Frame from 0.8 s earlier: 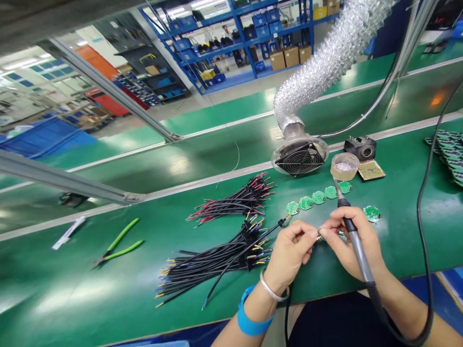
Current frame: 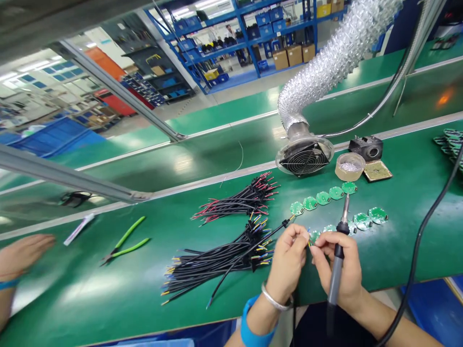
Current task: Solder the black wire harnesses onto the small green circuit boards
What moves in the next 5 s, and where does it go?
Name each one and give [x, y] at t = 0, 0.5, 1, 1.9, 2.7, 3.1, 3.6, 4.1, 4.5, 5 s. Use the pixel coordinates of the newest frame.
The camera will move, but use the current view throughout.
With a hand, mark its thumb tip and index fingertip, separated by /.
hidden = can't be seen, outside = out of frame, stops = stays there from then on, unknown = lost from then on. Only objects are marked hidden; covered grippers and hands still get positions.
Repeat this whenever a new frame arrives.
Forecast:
soldering iron: [338, 260] [350, 247] [363, 261] [356, 272] [359, 265] [360, 262] [361, 267] [362, 281] [364, 272] [365, 270]
black wire harness with yellow and blue leads: [295, 304] [302, 244] [303, 244] [305, 245] hidden hidden hidden hidden hidden hidden
left hand: [307, 232]/[303, 240] [309, 243]/[312, 246] [309, 243]/[311, 247] [308, 243]/[311, 246] [310, 248]/[315, 250] [309, 244]/[312, 246] [311, 245]/[313, 246] [311, 244]/[312, 246] [310, 249]/[314, 252] [312, 247]/[313, 250]
right hand: [320, 249]/[327, 238] [337, 236]/[327, 220] [344, 256]/[336, 248] [342, 261]/[334, 255] [340, 254]/[334, 251] [339, 251]/[333, 249] [341, 258]/[335, 253] [348, 270]/[340, 264] [349, 263]/[340, 257] [349, 264]/[341, 257]

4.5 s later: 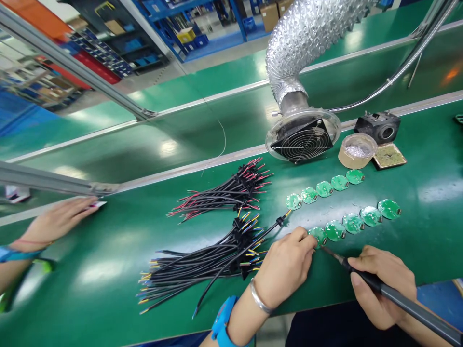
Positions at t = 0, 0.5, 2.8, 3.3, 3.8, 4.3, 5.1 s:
soldering iron: [380, 287] [381, 284] [379, 238] [372, 259] [388, 250] [406, 259] [405, 265]
black wire harness with yellow and blue leads: [234, 260] [234, 260] [333, 240] [319, 247] [316, 235] stops
left hand: [310, 249]/[314, 252] [312, 247]/[313, 248] [352, 226]/[341, 232] [334, 230]/[328, 235] [325, 238]/[329, 246] [323, 237]/[326, 242] [324, 237]/[325, 242]
right hand: [359, 273]/[349, 267] [359, 273]/[350, 266] [352, 229]/[353, 222] [344, 247]/[348, 240] [362, 232]/[358, 224] [375, 249]/[364, 236] [380, 256]/[369, 248]

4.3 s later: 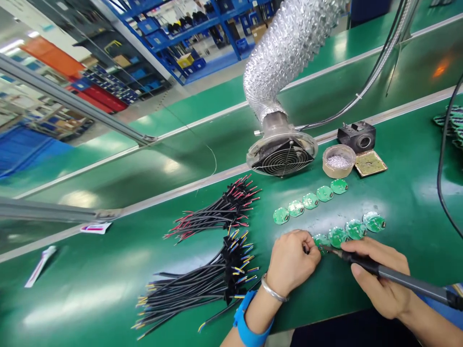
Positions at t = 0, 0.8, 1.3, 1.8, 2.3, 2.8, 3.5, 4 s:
soldering iron: [383, 273] [381, 279] [375, 286] [374, 287] [380, 298] [378, 294] [378, 293] [377, 297]
right hand: [356, 263]/[343, 250] [359, 270]/[347, 263] [353, 275]/[342, 268] [354, 275]/[341, 269] [365, 290]/[351, 278] [363, 287]/[348, 277] stops

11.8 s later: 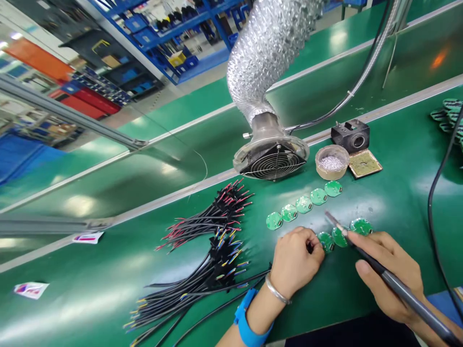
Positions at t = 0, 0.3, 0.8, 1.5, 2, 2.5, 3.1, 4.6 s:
soldering iron: [382, 272] [379, 270] [378, 277] [379, 283] [377, 288] [382, 293] [385, 290] hidden
black wire harness with yellow and blue leads: [310, 247] [311, 248] [312, 249] [310, 254] [315, 256] [313, 257] hidden hidden
left hand: [315, 248]/[319, 253] [314, 249]/[317, 254] [313, 248]/[314, 253] [317, 252]/[320, 253] [317, 249]/[320, 254] [318, 252]/[322, 253] [320, 253]/[323, 254] [287, 250]/[287, 253]
right hand: [362, 262]/[353, 237] [361, 267]/[349, 255] [362, 271]/[349, 261] [361, 274]/[349, 267] [362, 279]/[349, 271] [371, 287]/[355, 275] [368, 284]/[355, 273] unknown

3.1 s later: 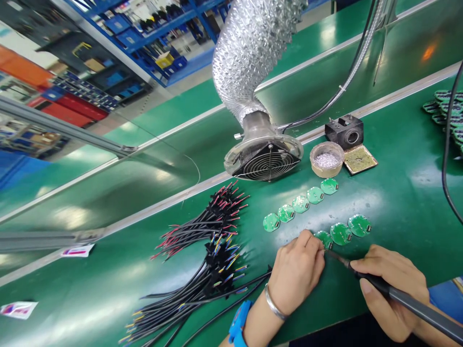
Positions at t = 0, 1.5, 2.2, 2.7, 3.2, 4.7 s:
soldering iron: [385, 287] hidden [398, 260] [400, 265] [376, 276] [406, 267]
black wire harness with yellow and blue leads: hidden [273, 261] [338, 249] [331, 266] [323, 251] [271, 245]
left hand: [319, 252]/[322, 253] [284, 253]/[284, 255] [355, 251]/[345, 255] [352, 246]/[343, 254] [333, 234]/[329, 241] [330, 237]/[332, 242]

